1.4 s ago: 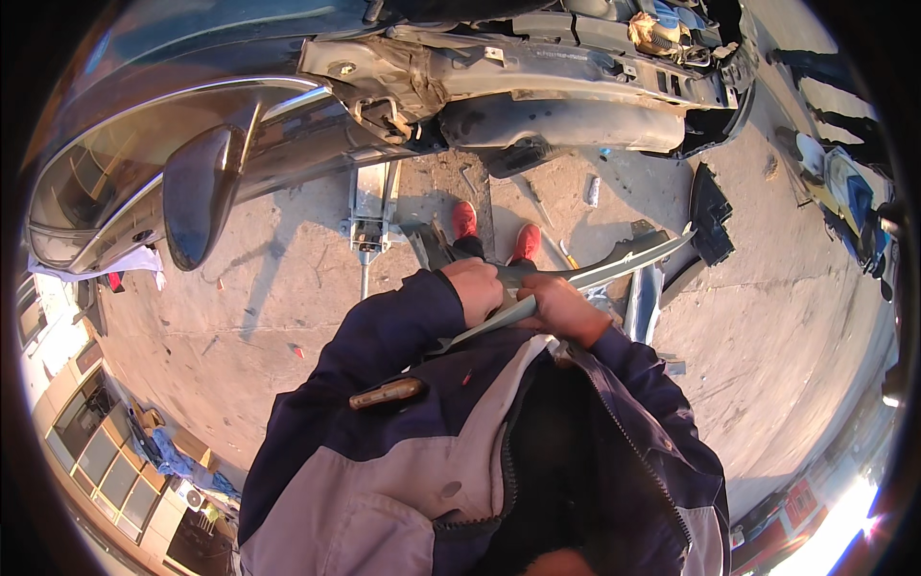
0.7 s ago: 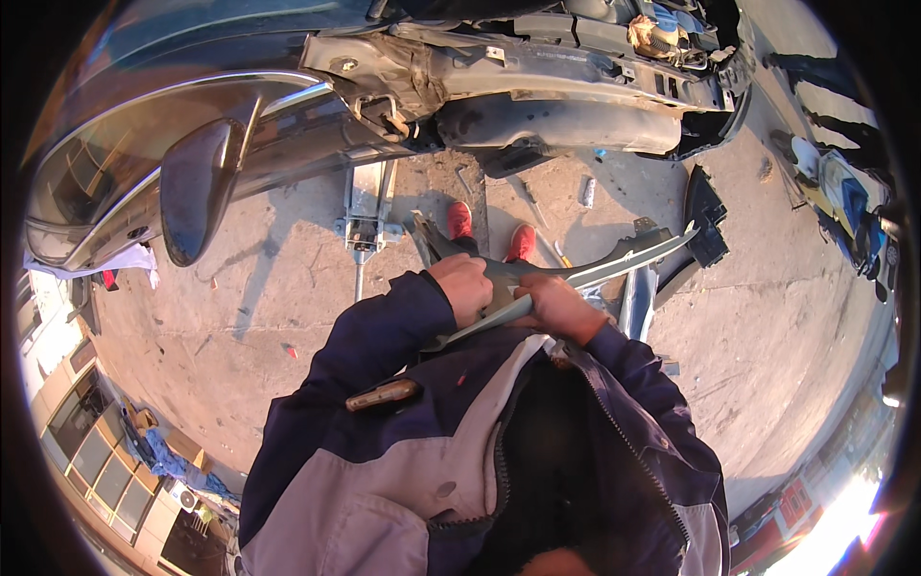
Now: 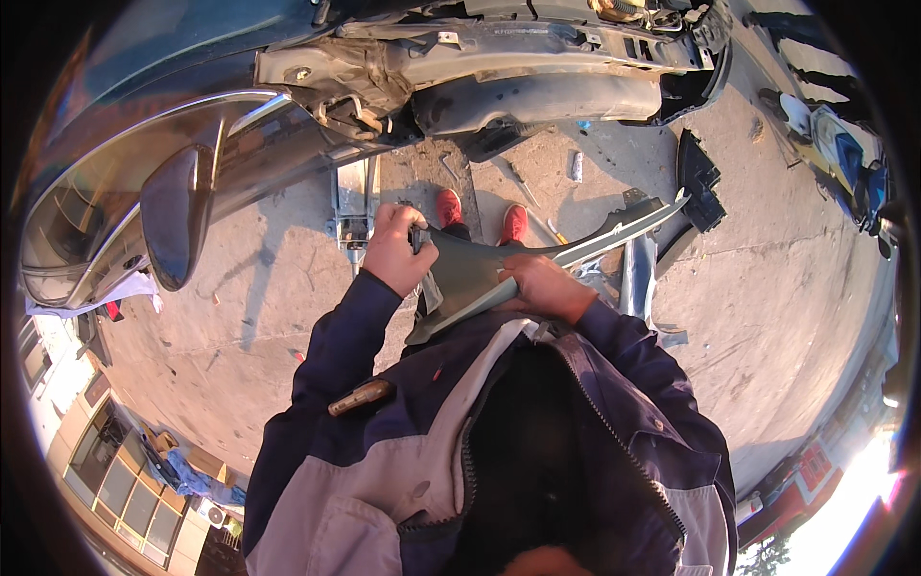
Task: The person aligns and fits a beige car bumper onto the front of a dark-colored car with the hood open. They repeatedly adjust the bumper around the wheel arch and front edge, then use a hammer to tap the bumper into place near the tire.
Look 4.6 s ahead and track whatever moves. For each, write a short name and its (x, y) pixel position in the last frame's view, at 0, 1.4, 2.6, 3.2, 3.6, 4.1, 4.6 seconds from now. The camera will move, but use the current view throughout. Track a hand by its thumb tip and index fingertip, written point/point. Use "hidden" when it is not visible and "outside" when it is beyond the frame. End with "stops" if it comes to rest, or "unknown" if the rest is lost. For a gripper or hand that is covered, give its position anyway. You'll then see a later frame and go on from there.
black plastic liner strip: hidden hidden hidden (442, 277) (442, 276) (418, 260) (394, 244)
left hand: (429, 246)/(417, 222) (480, 297)/(461, 282) (461, 288)/(440, 285) (455, 262)/(455, 263) (452, 267)/(459, 257) (460, 273)/(461, 271) (451, 257)/(447, 266)
right hand: (499, 312)/(498, 285) (509, 306)/(516, 287) (503, 309)/(510, 288) (514, 301)/(523, 281) stops

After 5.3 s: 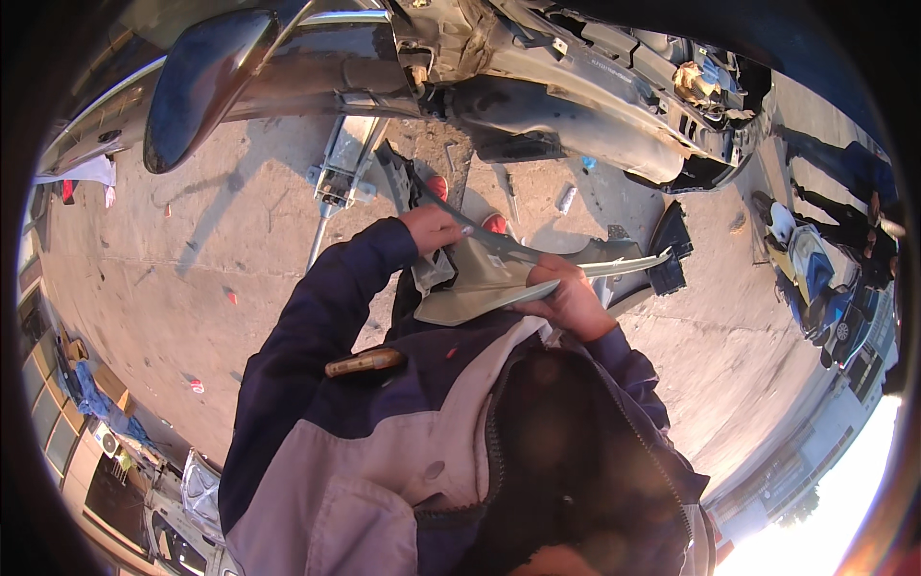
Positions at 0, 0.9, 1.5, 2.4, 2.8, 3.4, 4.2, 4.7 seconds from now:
beige car fender panel: (507, 274) (523, 275) (545, 293) (573, 302) (561, 288) (547, 281) (549, 287) (546, 289)
black plastic liner strip: (424, 209) (419, 212) (441, 215) (465, 232) (446, 239) (428, 243) (468, 224) (486, 243)
left hand: (464, 232)/(444, 244) (526, 231)/(495, 250) (565, 257)/(523, 264) (599, 282)/(554, 284) (587, 277)/(542, 286) (558, 267)/(521, 274) (537, 270)/(508, 264) (538, 242)/(516, 242)
right hand: (513, 308)/(535, 293) (615, 283)/(589, 283) (619, 280)/(590, 283) (664, 251)/(634, 250) (591, 269)/(581, 253) (566, 275)/(566, 267) (580, 296)/(585, 277) (569, 302)/(576, 285)

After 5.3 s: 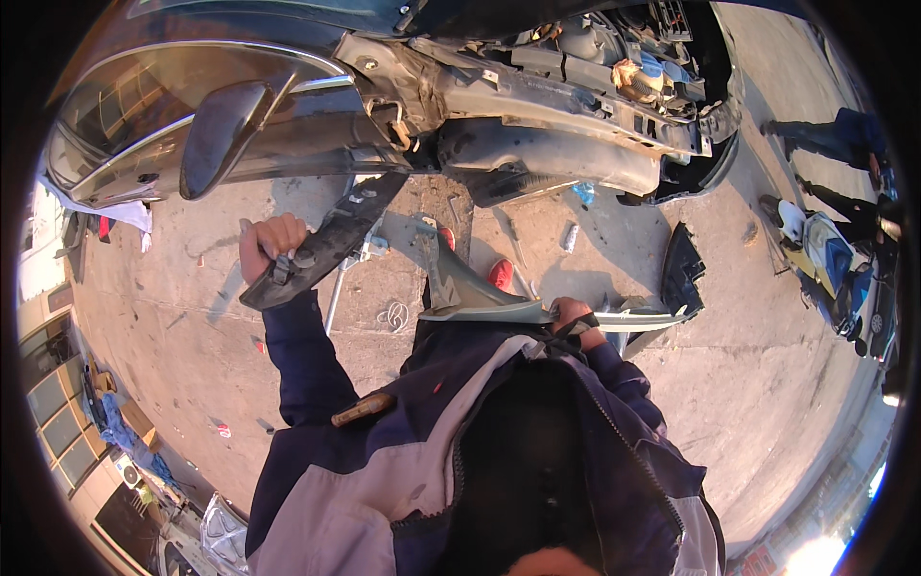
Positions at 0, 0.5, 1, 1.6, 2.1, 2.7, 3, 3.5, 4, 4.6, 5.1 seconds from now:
beige car fender panel: (511, 307) (501, 282) (490, 259) (493, 230) (494, 183) (483, 176) (470, 166) (460, 141) (466, 121) (518, 127) (555, 157)
black plastic liner strip: (331, 242) (345, 311) (359, 308) (358, 306) (372, 275) hidden hidden hidden hidden hidden hidden
left hand: (243, 222)/(272, 257) (325, 272)/(334, 297) (345, 272)/(352, 295) (348, 268)/(351, 295) (358, 282)/(358, 295) (393, 191)/(370, 172) (392, 181)/(377, 173) (388, 150)/(375, 153) (405, 108)/(403, 90) (424, 91)/(411, 53) (397, 90)/(389, 52)
right hand: (548, 322)/(551, 312) (528, 307)/(536, 291) (520, 289)/(532, 271) (496, 245)/(520, 234) (497, 197)/(522, 182) (487, 182)/(510, 168) (493, 175)/(515, 159) (492, 160)/(501, 128) (487, 150)/(503, 131) (537, 125)/(564, 115) (638, 210)/(616, 222)

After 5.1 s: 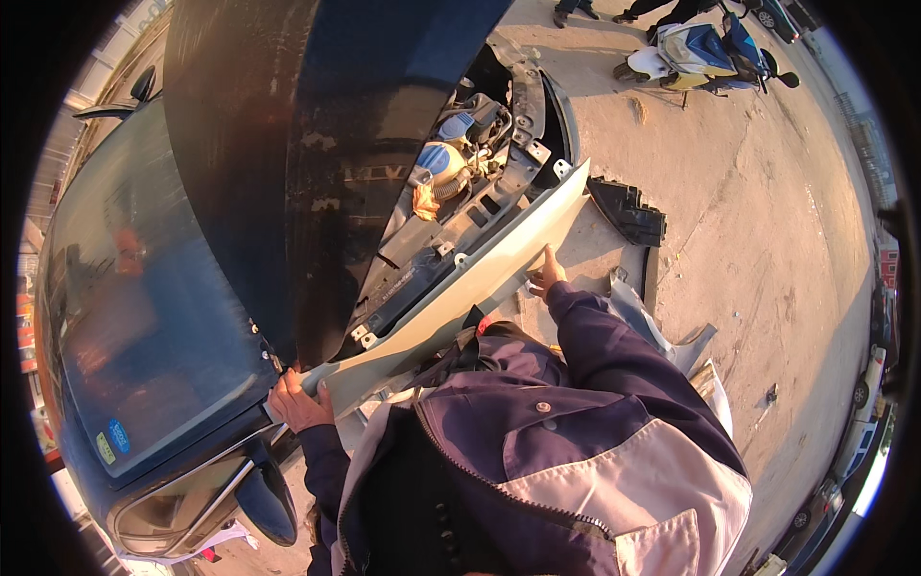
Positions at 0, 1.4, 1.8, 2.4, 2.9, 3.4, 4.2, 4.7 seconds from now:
beige car fender panel: (453, 298) (464, 266) (467, 265) (463, 280) (457, 284) (450, 286) (446, 290) (445, 293)
left hand: (320, 381)/(288, 370) (299, 387)/(270, 382) (301, 390)/(276, 382) (301, 391)/(280, 381) (301, 399)/(279, 388) (358, 385)/(347, 370) (421, 313)/(409, 287) (423, 298)/(403, 302)
right hand: (546, 242)/(542, 260) (531, 237)/(503, 246) (532, 239)/(506, 253) (537, 213)/(548, 222) (543, 162)/(553, 168) (542, 163)/(558, 166) (502, 195)/(507, 179) (383, 206)/(380, 201)

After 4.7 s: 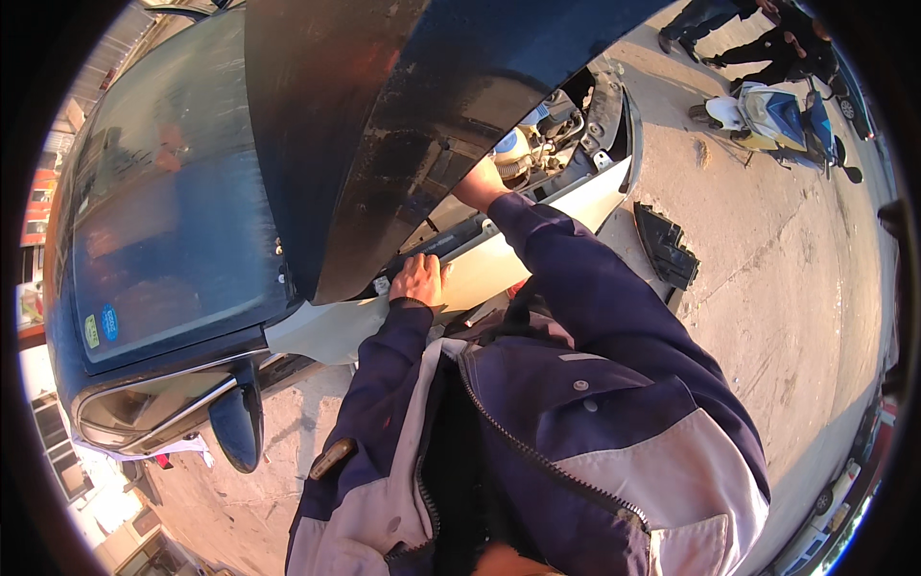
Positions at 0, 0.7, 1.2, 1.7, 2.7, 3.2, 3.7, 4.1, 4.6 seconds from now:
beige car fender panel: (475, 269) (432, 298) (469, 285) (487, 272) (472, 287) (472, 286) (468, 287) (439, 295) (427, 289)
left hand: (452, 268)/(431, 266) (453, 258)/(441, 256) (473, 251)/(463, 242) (487, 253)/(478, 242) (471, 262)/(458, 246) (460, 269)/(441, 265) (455, 272)/(438, 267) (369, 345)/(335, 354) (376, 333)/(353, 345)
right hand: (440, 168)/(437, 163) (383, 347)/(370, 343) (294, 244)/(290, 240) (297, 213)/(301, 213) (471, 267)/(477, 276) (505, 230)/(498, 225) (472, 280)/(459, 248) (469, 281)/(469, 248) (469, 277)/(458, 251)

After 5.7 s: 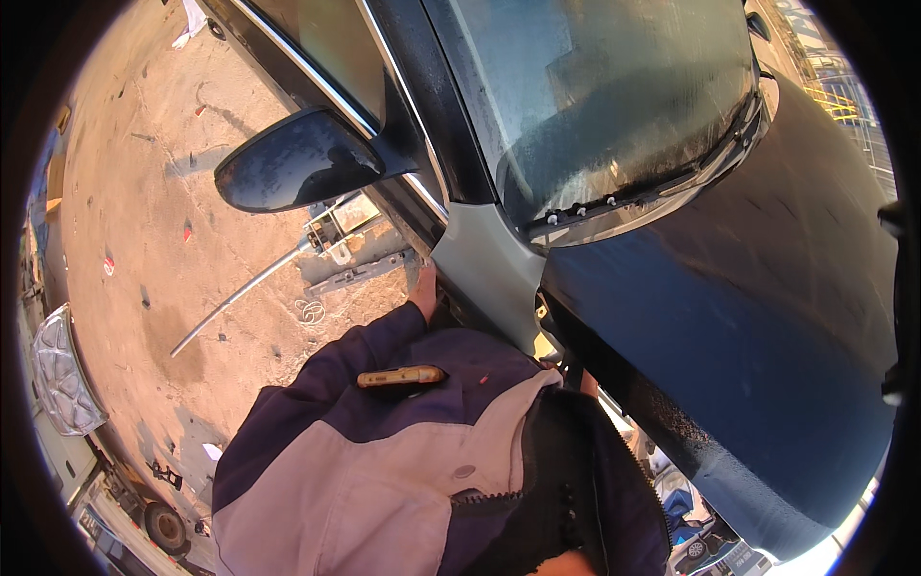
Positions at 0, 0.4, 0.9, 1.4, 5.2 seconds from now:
beige car fender panel: (521, 323) (515, 333) (515, 336) (525, 338) (485, 144)
left hand: (423, 258)/(441, 261) (434, 265)/(423, 258) (448, 291)/(456, 268) (466, 285)/(522, 281) unknown
right hand: (543, 364)/(540, 360) (538, 364)/(554, 346) (535, 355)/(570, 335) (539, 364)/(560, 364) (426, 236)/(418, 234)

